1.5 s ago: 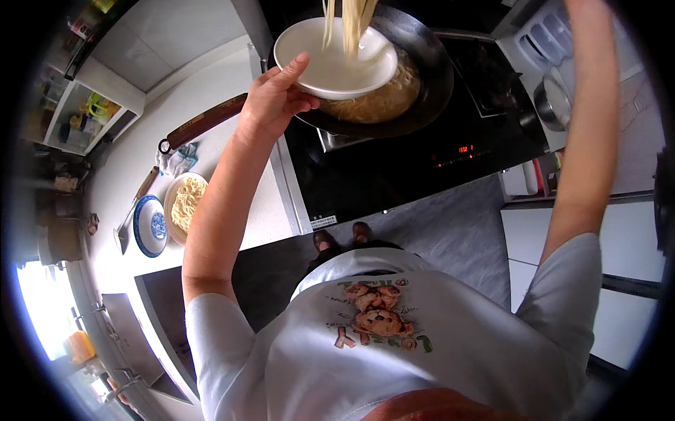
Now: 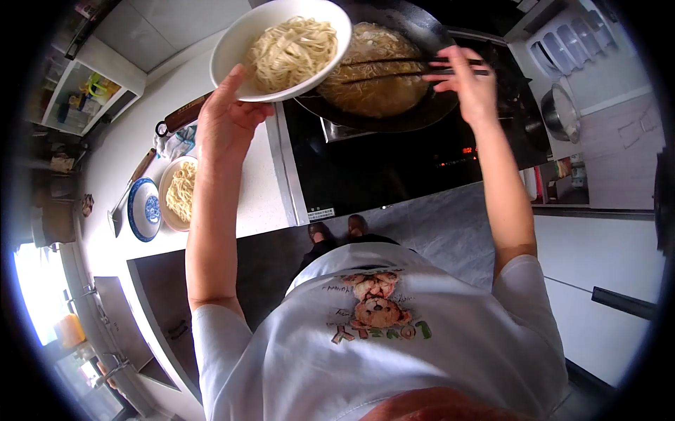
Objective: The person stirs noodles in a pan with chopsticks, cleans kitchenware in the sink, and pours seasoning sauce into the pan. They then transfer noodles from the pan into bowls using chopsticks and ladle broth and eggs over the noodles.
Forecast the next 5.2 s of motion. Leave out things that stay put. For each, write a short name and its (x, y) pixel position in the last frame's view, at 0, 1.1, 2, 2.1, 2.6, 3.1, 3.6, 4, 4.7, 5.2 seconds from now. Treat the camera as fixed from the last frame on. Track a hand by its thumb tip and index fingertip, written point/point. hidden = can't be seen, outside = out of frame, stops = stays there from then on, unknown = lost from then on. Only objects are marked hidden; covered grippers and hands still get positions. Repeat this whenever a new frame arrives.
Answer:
white bowl: (281, 51) (235, 109) (312, 70) (315, 64) (308, 75) (251, 143) (253, 157) (249, 145) stops
long black chopsticks: (406, 69) (386, 45) (420, 28) (425, 26) (457, 14) (397, 63) (389, 57) (395, 53) (437, 45) (463, 50)
left hand: (236, 68)/(252, 68) (187, 142)/(203, 128) (274, 71)/(289, 83) (274, 69)/(291, 79) (264, 86)/(281, 93) (212, 171)/(221, 154) (237, 180)/(240, 170) (235, 166)/(239, 160) (178, 244)/(184, 239) (149, 237)/(156, 235)
right hand: (456, 49)/(441, 53) (437, 31)/(427, 39) unknown

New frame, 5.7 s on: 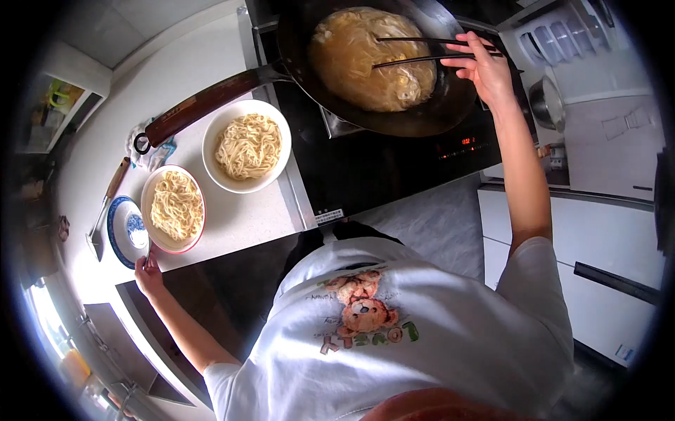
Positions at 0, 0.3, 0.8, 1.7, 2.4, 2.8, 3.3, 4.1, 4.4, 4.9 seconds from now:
blue and white patterned bowl: (129, 232) (120, 250) (123, 258) (140, 273) (114, 257) (188, 176) (311, 83) (343, 45) (309, 38) (273, 56)
long black chopsticks: (438, 49) (440, 31) (436, 39) (412, 56) (397, 57) (424, 34) (457, 36) (518, 47) (463, 71) (419, 59)
left hand: (142, 258)/(144, 254) (138, 274)/(140, 270) (143, 289)/(142, 281) (142, 305)/(141, 293) (108, 303)/(108, 285) (125, 228)/(138, 194) (241, 93)/(260, 98) (293, 52)/(303, 56) (255, 52)/(265, 57) (206, 84)/(222, 80)
right hand: (475, 35)/(461, 36) (477, 4)/(468, 8) (466, 17)/(455, 24) (456, 27)/(450, 38) (459, 40)/(448, 50) (492, 43)/(477, 49) unknown

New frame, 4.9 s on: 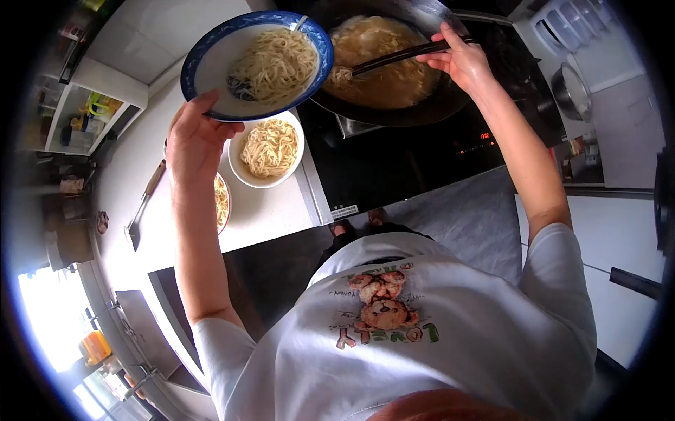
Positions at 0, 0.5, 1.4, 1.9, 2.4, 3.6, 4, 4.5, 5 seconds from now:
blue and white patterned bowl: (257, 66) (227, 90) (328, 55) (329, 45) (341, 58) (323, 71) (254, 125) (253, 153) (275, 145)
long black chopsticks: (408, 53) (393, 41) (434, 26) (470, 16) (458, 34) (486, 33) (439, 59) (445, 43) (455, 47)
left hand: (209, 92)/(223, 89) (178, 126)/(193, 117) (286, 66)/(299, 71) (286, 63)/(301, 64) (301, 85)/(311, 78) (282, 96)/(293, 90) (218, 163)/(223, 148) (219, 194)/(217, 171) (232, 192)/(232, 165)

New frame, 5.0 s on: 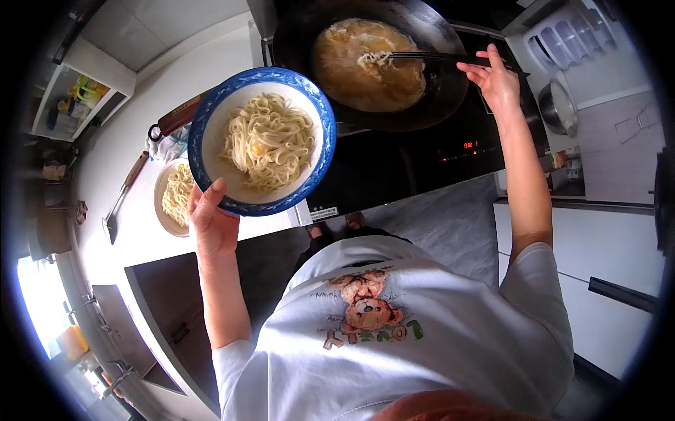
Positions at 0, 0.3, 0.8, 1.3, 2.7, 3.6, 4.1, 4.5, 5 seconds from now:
blue and white patterned bowl: (262, 141) (278, 127) (310, 82) (295, 65) (202, 74) stops
long black chopsticks: (448, 57) (453, 36) (447, 32) (434, 23) (448, 63) (391, 41) (408, 35) (405, 37) (395, 42)
left hand: (214, 187)/(215, 160) (230, 165)/(237, 145) (265, 103)/(278, 98) (244, 90)/(260, 85) (184, 93)/(194, 97) (188, 119)/(192, 114) (234, 203)/(241, 193) (233, 197)/(238, 186) (239, 177)/(242, 165)
right hand: (490, 47)/(478, 53) (506, 40)/(491, 44) unknown

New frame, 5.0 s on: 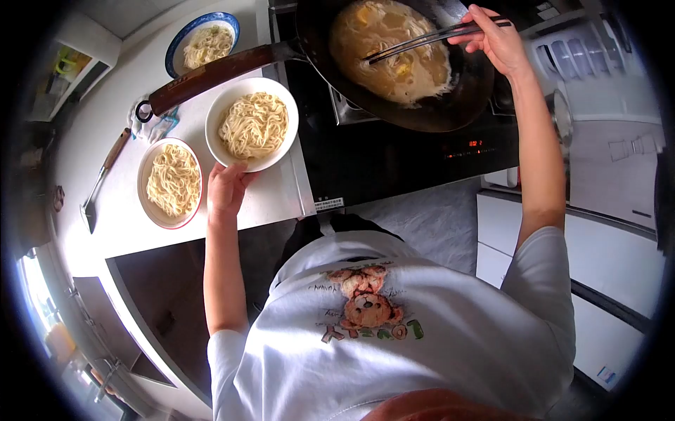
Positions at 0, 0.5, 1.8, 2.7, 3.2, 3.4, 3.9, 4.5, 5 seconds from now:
white bowl: (252, 124) (262, 148) (333, 105) (288, 122) (275, 132) (274, 133) (289, 117) (320, 82) (289, 104)
long black chopsticks: (436, 37) (434, 68) hidden (477, 64) (426, 48) (419, 42) (450, 40) (510, 42) (467, 43)
left hand: (240, 162)/(242, 148) (240, 188)/(243, 169) (273, 155)/(286, 146) (236, 177)/(245, 149) (226, 189)/(231, 152) (223, 191)/(228, 155) (232, 174)/(245, 140) (262, 126)/(274, 112) (234, 157)/(245, 131)
right hand: (474, 10)/(467, 20) (491, 42)/(481, 49) (604, 58)/(590, 48) (514, 51)/(498, 41) (477, 32)/(464, 37) (476, 31)/(463, 38) (574, 22)/(560, 27) (605, 56)/(587, 52) (506, 33)/(496, 36)

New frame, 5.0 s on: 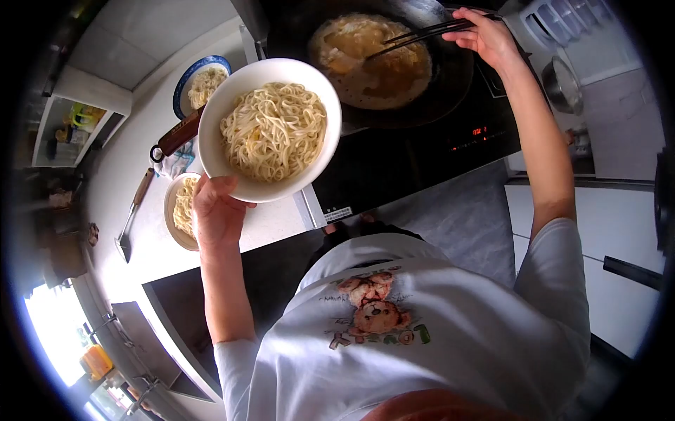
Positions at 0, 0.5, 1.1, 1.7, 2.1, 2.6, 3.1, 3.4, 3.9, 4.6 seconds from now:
white bowl: (270, 129) (266, 153) (277, 171) (287, 138) (292, 119) (277, 143) (270, 149) (277, 137) (298, 106) (312, 108)
long black chopsticks: (430, 32) (426, 41) (398, 54) (429, 36) (465, 19) (419, 30) (364, 22) (377, 26) (404, 35) (452, 57)
left hand: (226, 181)/(234, 159) (223, 205)/(229, 175) (233, 211)/(239, 184) (232, 175)/(243, 154) (231, 152)/(247, 144) (222, 182)/(232, 159) (217, 192)/(226, 169) (222, 176)/(234, 154) (240, 139)/(259, 128) (252, 135)/(270, 127)
right hand: (464, 8)/(457, 15) (451, 14)/(446, 22) (459, 24)/(450, 34) unknown

